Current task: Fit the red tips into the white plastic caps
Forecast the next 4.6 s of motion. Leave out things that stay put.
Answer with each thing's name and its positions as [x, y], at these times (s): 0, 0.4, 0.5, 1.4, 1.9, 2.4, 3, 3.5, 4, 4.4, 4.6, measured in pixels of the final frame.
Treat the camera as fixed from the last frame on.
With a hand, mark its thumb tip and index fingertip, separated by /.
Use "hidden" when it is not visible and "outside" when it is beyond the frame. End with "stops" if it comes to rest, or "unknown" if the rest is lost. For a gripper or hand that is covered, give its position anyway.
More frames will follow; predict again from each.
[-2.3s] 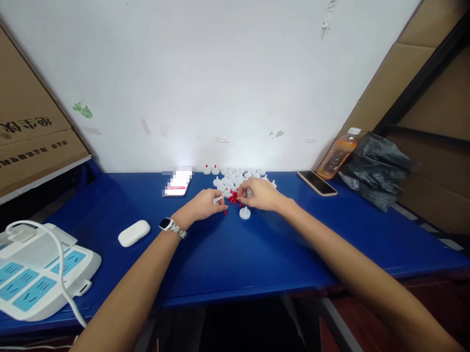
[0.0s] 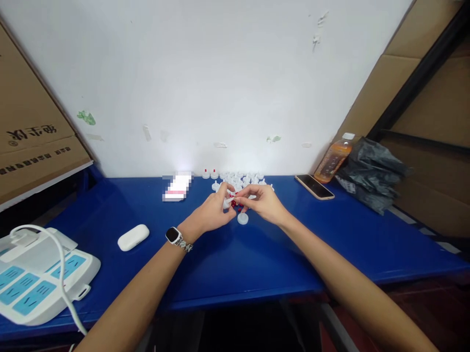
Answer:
white plastic nozzle cap: [228, 202] [226, 204] [226, 204] [226, 198] [230, 193] [230, 174] [215, 177] stops
small red tip: [234, 198] [232, 197] [230, 199] [232, 196] [233, 190] hidden hidden hidden hidden [217, 173] [217, 173]
white plastic nozzle cap: hidden hidden hidden hidden hidden hidden hidden [215, 186] [214, 186] [218, 186] [227, 195]
left hand: [233, 208]/[236, 194] [237, 207]/[237, 199] [237, 205]/[235, 199] [236, 200]/[236, 190] [229, 181]/[235, 186] [222, 197]/[215, 210] [225, 203]/[216, 212] [218, 207]/[214, 213] [221, 205]/[213, 211] [223, 189]/[218, 182] [230, 195]/[229, 202]
right hand: [235, 200]/[236, 199] [233, 202]/[234, 204] [234, 200]/[233, 205] [232, 197]/[240, 208] [233, 194]/[236, 206] [230, 169]/[230, 171] [216, 175]/[214, 175] [214, 178]/[218, 176] [214, 181]/[217, 181] [221, 181]/[225, 185] [234, 191]/[234, 198]

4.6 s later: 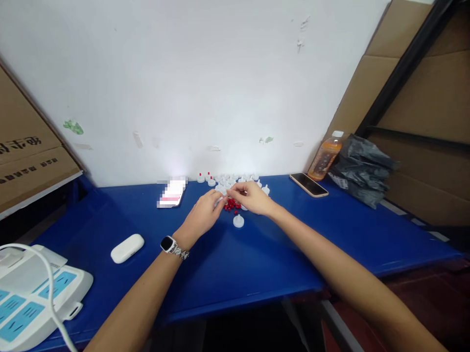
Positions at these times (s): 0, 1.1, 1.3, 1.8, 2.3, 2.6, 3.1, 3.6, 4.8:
white plastic nozzle cap: [222, 198] [223, 205] [224, 206] [215, 210] [217, 210] [221, 205] [222, 204] [225, 206] [221, 196]
small red tip: hidden hidden hidden hidden [236, 204] [229, 199] stops
left hand: [225, 199]/[225, 205] [229, 208]/[227, 208] [229, 210]/[229, 208] [221, 213]/[221, 216] [223, 214]/[222, 217] [231, 205]/[229, 210] [234, 202]/[231, 208] [234, 211]/[234, 191] [226, 193]/[224, 198]
right hand: [228, 194]/[230, 202] [236, 195]/[236, 196] [229, 196]/[231, 197] [241, 209]/[237, 209] [241, 209]/[239, 210] [232, 201]/[233, 202] [228, 200]/[231, 198] [232, 197]/[235, 197] [238, 192]/[231, 195]

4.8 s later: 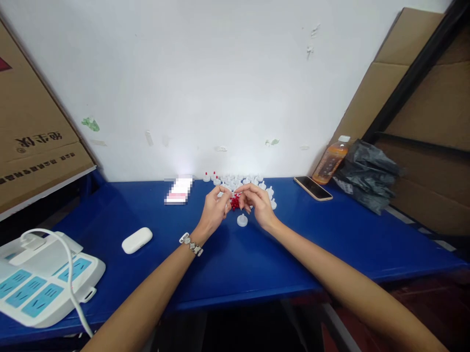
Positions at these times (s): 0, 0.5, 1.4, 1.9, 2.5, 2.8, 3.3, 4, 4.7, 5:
white plastic nozzle cap: [228, 195] [228, 196] [204, 183] stops
small red tip: [236, 195] [234, 195] [213, 182] [205, 177] stops
white plastic nozzle cap: hidden hidden hidden [226, 192] [227, 195] [225, 188] [221, 197] [220, 201] [228, 208] [230, 209]
left hand: [233, 192]/[230, 196] [231, 191]/[232, 192] [222, 203]/[217, 214] [221, 199]/[220, 198] [222, 200]/[222, 198] [223, 198]/[221, 193] [227, 200]/[222, 206] [228, 202]/[219, 210] [232, 209]/[230, 213] [239, 208]/[237, 212]
right hand: [245, 191]/[238, 194] [233, 197]/[238, 210] [205, 180]/[204, 178] [228, 187]/[227, 188] [227, 192]/[229, 194] [227, 184]/[229, 187] [237, 199]/[236, 201] [238, 208]/[238, 210] [233, 200]/[236, 201] [234, 199]/[239, 203]

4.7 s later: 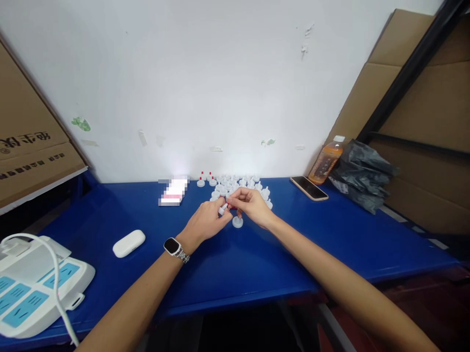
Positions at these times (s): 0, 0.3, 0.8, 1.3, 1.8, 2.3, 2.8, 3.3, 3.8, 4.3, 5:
white plastic nozzle cap: [222, 209] [225, 210] [223, 208] [220, 206] [220, 204] [204, 184] stops
small red tip: [228, 200] [229, 199] [227, 200] [227, 201] [226, 199] [204, 177] [204, 182] stops
left hand: [227, 210]/[225, 214] [234, 209]/[232, 213] [228, 209]/[225, 209] [231, 205]/[225, 206] [229, 208]/[225, 202] [218, 210]/[208, 217] [214, 205]/[210, 204] [216, 206]/[210, 202] [221, 199]/[220, 198] [217, 206]/[212, 205] [224, 206]/[220, 205]
right hand: [227, 201]/[231, 202] [228, 200]/[233, 204] [227, 201]/[230, 202] [227, 201]/[229, 205] [225, 200]/[228, 201] [206, 180]/[204, 181] [208, 181]/[208, 181] [213, 197]/[215, 198] [224, 190]/[225, 196] [231, 208]/[229, 210] [235, 191]/[237, 190]

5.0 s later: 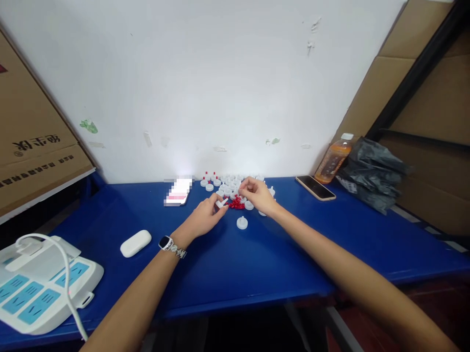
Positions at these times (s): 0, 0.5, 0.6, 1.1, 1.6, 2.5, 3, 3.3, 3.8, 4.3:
white plastic nozzle cap: [221, 203] [231, 201] [232, 202] [229, 202] [229, 202] [214, 185] stops
small red tip: [241, 188] [239, 194] [239, 195] [236, 198] [236, 199] [213, 178] [214, 180] stops
left hand: [229, 206]/[225, 206] [237, 205]/[236, 202] [238, 205]/[237, 203] [235, 205]/[235, 202] [235, 206]/[235, 199] [229, 211]/[221, 219] stops
right hand: [239, 191]/[242, 190] [239, 193]/[241, 196] [239, 193]/[240, 195] [237, 196]/[238, 198] [236, 196]/[239, 199] [216, 180]/[214, 181] [218, 183]/[216, 184] [216, 184]/[213, 185] [222, 177]/[221, 179] [222, 182]/[224, 182]

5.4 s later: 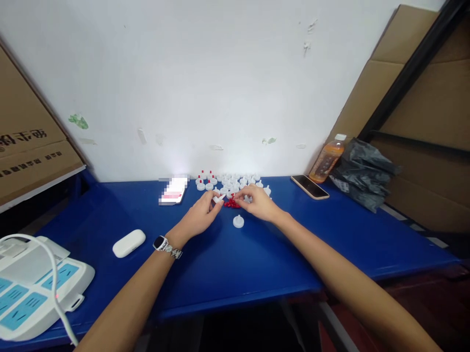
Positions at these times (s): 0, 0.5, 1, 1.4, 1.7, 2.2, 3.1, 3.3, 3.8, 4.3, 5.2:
white plastic nozzle cap: [218, 199] [220, 200] [220, 201] [220, 201] [220, 200] [219, 200] [226, 196] [227, 198] [225, 194] [228, 189] [218, 182]
small red tip: hidden hidden hidden hidden hidden [232, 198] [232, 188] [234, 189] [231, 188] [233, 185] [218, 175]
left hand: [223, 201]/[221, 199] [225, 204]/[223, 201] [226, 204]/[223, 202] [225, 204]/[222, 202] [225, 204]/[222, 202] [225, 203]/[222, 202] [232, 198]/[229, 197] [234, 200]/[231, 198] [229, 197]/[230, 191] [227, 194]/[230, 186] [228, 211]/[223, 216]
right hand: [236, 200]/[233, 202] [232, 206]/[233, 206] [233, 205]/[234, 206] [232, 205]/[234, 207] [231, 206]/[235, 206] [234, 201]/[234, 203] [232, 186]/[231, 188] [234, 184]/[233, 186] [232, 186]/[231, 189] [235, 186]/[236, 193] [220, 178]/[218, 179]

